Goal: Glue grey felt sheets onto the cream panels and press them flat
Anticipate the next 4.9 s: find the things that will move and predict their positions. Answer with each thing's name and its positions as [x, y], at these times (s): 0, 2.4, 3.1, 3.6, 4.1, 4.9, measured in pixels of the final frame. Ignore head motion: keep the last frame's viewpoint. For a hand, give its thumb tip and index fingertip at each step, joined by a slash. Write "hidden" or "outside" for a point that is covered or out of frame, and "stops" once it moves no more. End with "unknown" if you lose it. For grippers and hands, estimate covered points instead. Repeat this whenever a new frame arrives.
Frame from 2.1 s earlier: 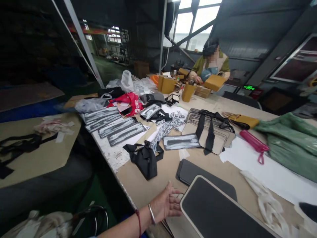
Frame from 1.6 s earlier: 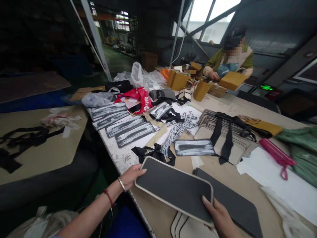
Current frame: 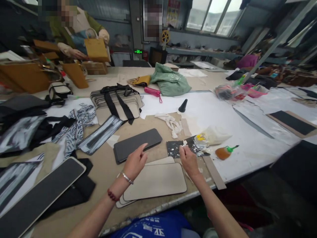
glue-coated grey felt sheet: [101, 134] [101, 134] [101, 134] [96, 127] [89, 116] [91, 135]
cream panel: [155, 181] [154, 175] [147, 173] stops
stack of cream panels: [149, 182] [150, 176] [146, 161] stops
left hand: [146, 154]/[147, 145] [117, 175]/[121, 173] [112, 157]/[110, 155] [111, 151]/[110, 150] [87, 125]/[92, 132] [67, 122]/[59, 137]
right hand: [181, 148]/[181, 154] [170, 162]/[173, 164] [156, 136]/[157, 136] unknown

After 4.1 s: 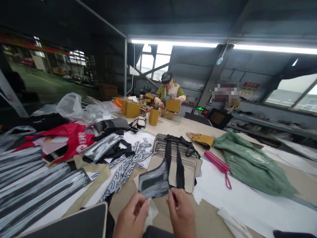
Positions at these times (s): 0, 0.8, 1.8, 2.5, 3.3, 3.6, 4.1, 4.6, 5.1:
glue-coated grey felt sheet: [155, 182] hidden hidden outside outside outside outside outside outside
right hand: [172, 189]/[170, 190] outside unknown

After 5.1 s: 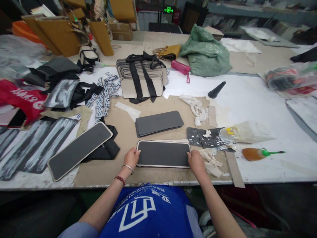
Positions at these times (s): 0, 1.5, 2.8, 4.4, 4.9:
glue-coated grey felt sheet: [163, 154] [162, 154] [163, 154] [157, 148] [128, 143]
cream panel: [163, 154] [163, 154] [165, 151] [154, 148] [122, 144]
left hand: [139, 151]/[137, 155] [158, 153]/[154, 141] [141, 152]/[138, 144] [126, 147]/[129, 145] [91, 150]/[97, 150]

